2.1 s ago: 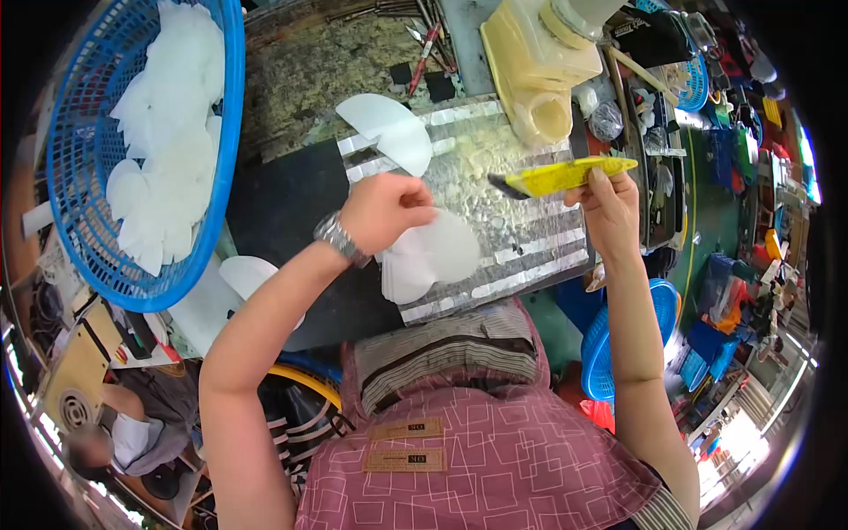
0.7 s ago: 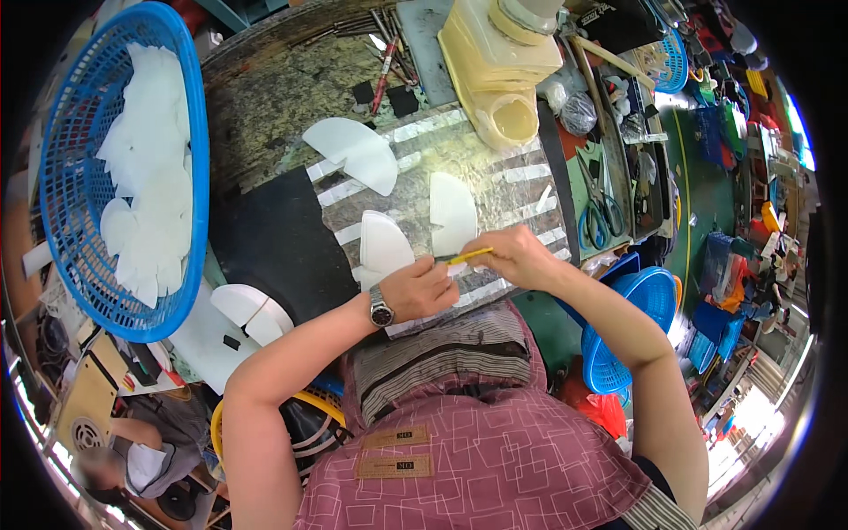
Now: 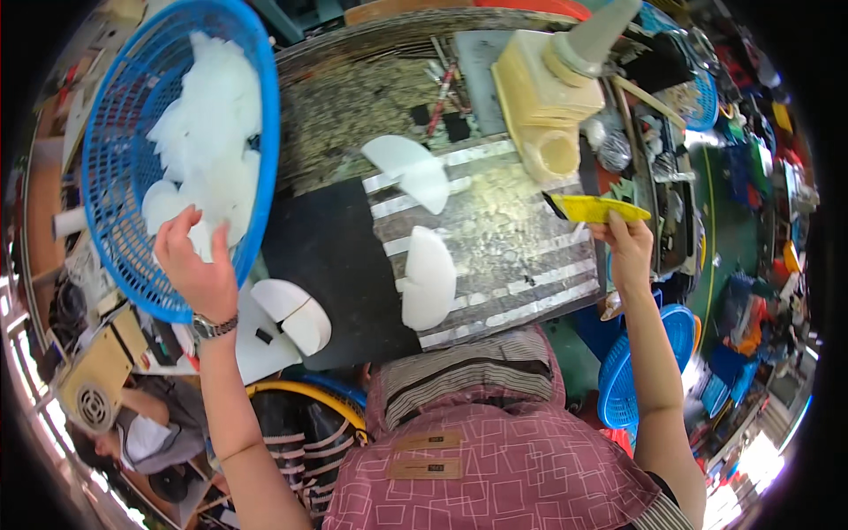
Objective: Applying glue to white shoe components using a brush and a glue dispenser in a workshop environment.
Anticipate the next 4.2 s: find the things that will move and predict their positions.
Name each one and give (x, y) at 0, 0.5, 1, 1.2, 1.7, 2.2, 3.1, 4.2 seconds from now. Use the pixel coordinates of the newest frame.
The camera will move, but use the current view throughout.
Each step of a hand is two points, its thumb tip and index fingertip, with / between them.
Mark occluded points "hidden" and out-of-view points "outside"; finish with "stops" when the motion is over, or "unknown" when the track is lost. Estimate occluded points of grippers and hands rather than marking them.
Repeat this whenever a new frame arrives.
yellow glue brush: (596, 208) (600, 162) (519, 203) (522, 252) (606, 219) (508, 250) (598, 177) (478, 239)
white notched shoe piece: (412, 168) (432, 169) (487, 248) (489, 249) (507, 189) (495, 225) hidden hidden
white notched shoe piece: (429, 277) (429, 277) (429, 277) (429, 277) (429, 277) (429, 277) (425, 279) (465, 255)
left hand: (220, 225)/(192, 207) (400, 150)/(406, 141) (454, 205)/(467, 180) (453, 203)/(471, 177) (472, 242)/(486, 211) (480, 294)/(487, 294) (409, 272)/(407, 231) (429, 202)/(440, 171)
right hand: (614, 213)/(606, 207) (611, 161)/(604, 157) (534, 205)/(526, 198) (532, 254)/(523, 248) (617, 221)/(607, 216) (523, 252)/(513, 242) (614, 181)/(607, 171) (496, 246)/(485, 234)

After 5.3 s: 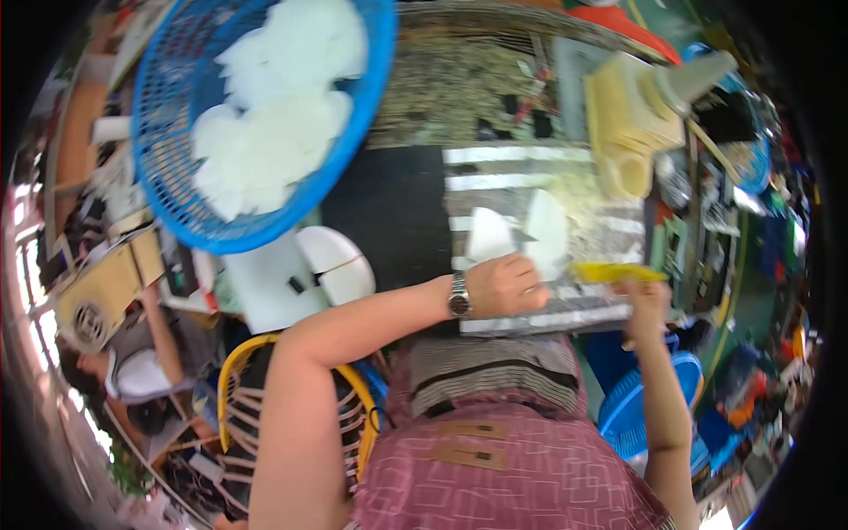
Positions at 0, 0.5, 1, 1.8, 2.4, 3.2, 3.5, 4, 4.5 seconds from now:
yellow glue brush: (615, 273) (663, 210) (668, 218) (557, 286) (565, 251) (665, 209) (672, 197) (502, 278) (614, 266)
white notched shoe piece: (490, 238) (490, 238) (500, 250) (527, 227) (551, 222) hidden hidden hidden hidden
white notched shoe piece: hidden hidden hidden (516, 245) (516, 245) (516, 245) (499, 258) (496, 254) (541, 217)
left hand: (529, 297)/(536, 291) (350, 187)/(336, 158) (489, 203)/(485, 200) (503, 188)/(509, 163) (523, 295)/(532, 294) (266, 137)/(252, 110) (473, 239)/(484, 205) (471, 203)/(478, 194) (483, 210)/(492, 203)
right hand: (623, 282)/(619, 276) (672, 219)/(668, 207) (684, 222)/(676, 217) (570, 292)/(565, 278) (577, 253)/(569, 247) (674, 218)/(671, 207) (683, 199)/(676, 200) (519, 278)/(505, 270) (623, 273)/(617, 265)

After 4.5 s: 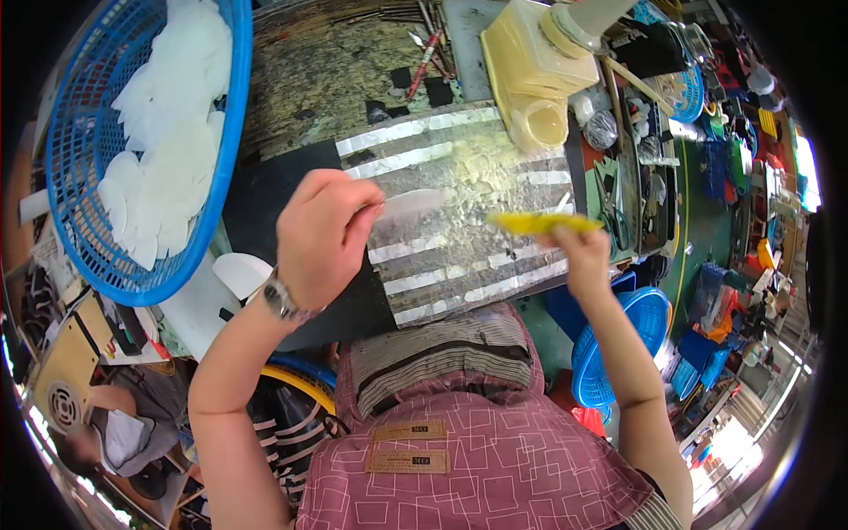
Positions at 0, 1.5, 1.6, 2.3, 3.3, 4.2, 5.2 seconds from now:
yellow glue brush: (543, 223) (597, 199) (601, 196) (572, 129) (470, 222) (499, 172) (596, 132)
white notched shoe piece: (411, 204) (434, 179) (376, 169) hidden hidden hidden hidden
white notched shoe piece: hidden (346, 137) (346, 137) (364, 146) (449, 216) (458, 195) hidden
left hand: (370, 203)/(373, 194) (386, 265)/(391, 269) (335, 264)/(335, 275) (326, 120)/(318, 118) (411, 173)/(420, 156) (448, 272)/(448, 270) (217, 277)/(187, 256)
right hand: (555, 228)/(547, 220) (588, 219)/(581, 214) (603, 209)/(594, 205) (583, 134)/(577, 126) (485, 226)/(475, 220) (512, 191)/(502, 181) (612, 136)/(608, 133)

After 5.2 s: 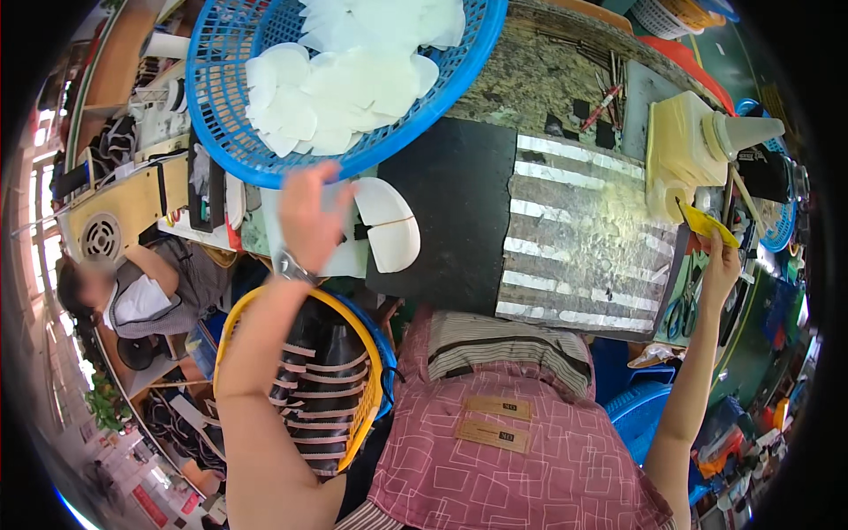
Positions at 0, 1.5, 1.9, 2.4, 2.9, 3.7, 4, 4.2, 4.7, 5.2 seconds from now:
yellow glue brush: (706, 224) (701, 201) (701, 201) (703, 206) (662, 236) (664, 274) (630, 266) (652, 252) (626, 277) (698, 297)
stack of white shoe pieces: (388, 224) (501, 201) (527, 253) (560, 260) (554, 246) stops
white notched shoe piece: hidden hidden hidden hidden (574, 238) (620, 228) (609, 268) (597, 276) (592, 273) (640, 163)
left hand: (353, 195)/(334, 162) (452, 158)/(470, 160) (511, 208)/(482, 179) (546, 231)/(548, 204) (570, 185)/(581, 173) (600, 206)/(615, 180) (581, 319)/(596, 320) (567, 332)/(583, 336) (558, 332)/(570, 334) (537, 233)/(544, 229)
right hand: (716, 232)/(713, 228) (525, 350)/(528, 344) (618, 384)/(629, 381) (713, 206)/(709, 201) (676, 229)/(665, 227) (670, 277)/(666, 277) (645, 264)/(640, 255) (650, 257)/(645, 253) (631, 283)/(627, 270) (705, 311)/(700, 304)

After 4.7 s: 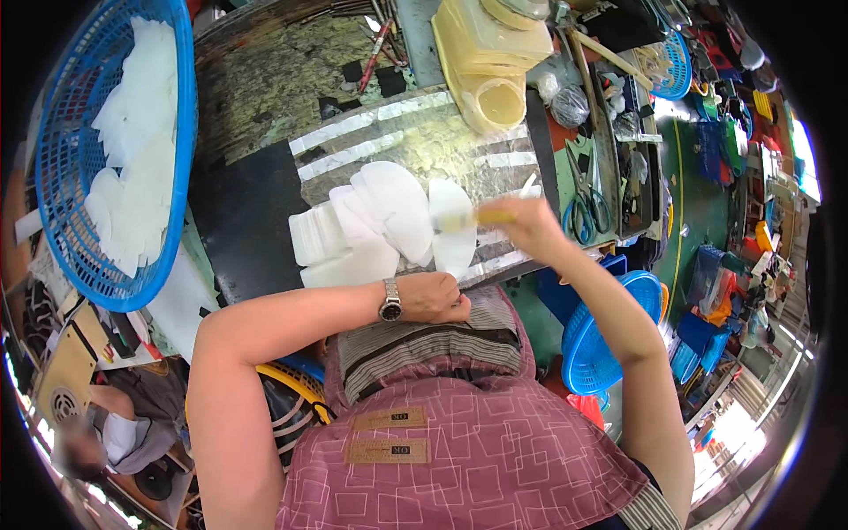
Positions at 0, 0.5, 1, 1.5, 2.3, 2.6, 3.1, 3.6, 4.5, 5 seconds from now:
yellow glue brush: (477, 219) (587, 194) (528, 103) (428, 187) (480, 211) (504, 200) (565, 181) (549, 108) (551, 187) (477, 216)
white notched shoe piece: (453, 225) (363, 108) hidden hidden hidden hidden hidden hidden hidden hidden
white notched shoe piece: (399, 208) (399, 208) (399, 208) (403, 210) (464, 203) (461, 206) hidden hidden hidden hidden
white notched shoe piece: hidden hidden hidden hidden (398, 207) (398, 207) (398, 207) (395, 212) (450, 173) (451, 212)
left hand: (445, 300)/(459, 298) (289, 257)/(278, 258) (358, 188)/(341, 155) (365, 168)/(367, 170) (435, 268)/(444, 259) (434, 274)/(435, 267) (161, 238)/(156, 248) (361, 180)/(353, 166) (411, 224)/(418, 213) (432, 282)/(437, 274)
right hand: (493, 218)/(481, 207) (608, 202)/(599, 198) (546, 105)/(540, 102) (424, 191)/(443, 182) (509, 194)/(499, 184) (520, 204)/(505, 193) (585, 183)/(575, 173) (560, 105)/(551, 110) (569, 184)/(558, 188) (503, 211)/(491, 204)

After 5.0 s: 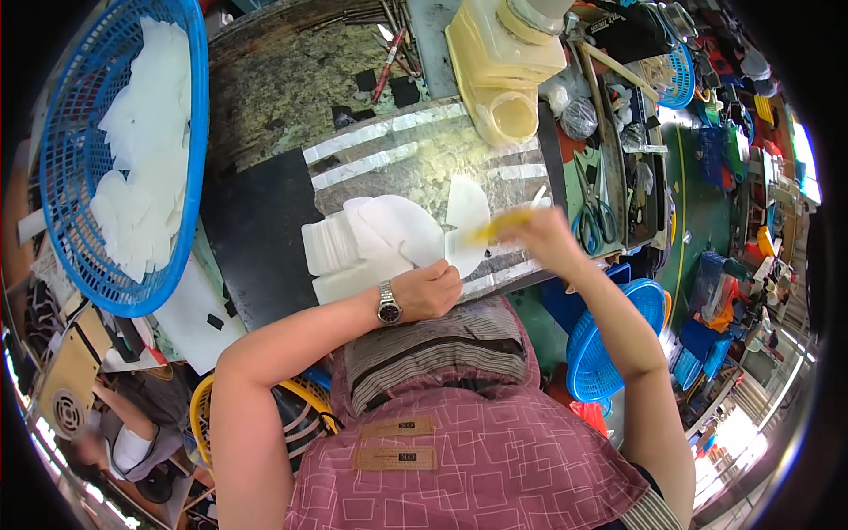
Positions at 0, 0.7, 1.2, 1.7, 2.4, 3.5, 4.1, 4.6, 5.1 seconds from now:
yellow glue brush: (493, 228) (566, 146) (446, 209) (421, 225) (464, 265) (497, 196) (573, 189) (564, 119) (452, 205)
white notched shoe piece: (408, 228) (408, 228) (419, 231) (408, 228) (414, 231) (453, 217) (52, 201) hidden hidden
white notched shoe piece: hidden hidden hidden hidden hidden (389, 237) (389, 237) (389, 247) (419, 224)
left hand: (446, 292)/(450, 284) (127, 240)/(100, 233) (379, 203)/(375, 195) (359, 203)/(359, 201) (364, 214)/(359, 205) (437, 289)/(443, 281) (97, 248)/(92, 239) (366, 214)/(360, 197) (388, 181)/(402, 166)
right hand: (518, 223)/(507, 215) (583, 152)/(574, 142) (456, 186)/(463, 181) (423, 239)/(441, 226) (457, 271)/(471, 259) (502, 217)/(492, 210) (592, 193)/(583, 189) (580, 120)/(573, 120) (469, 217)/(462, 206)

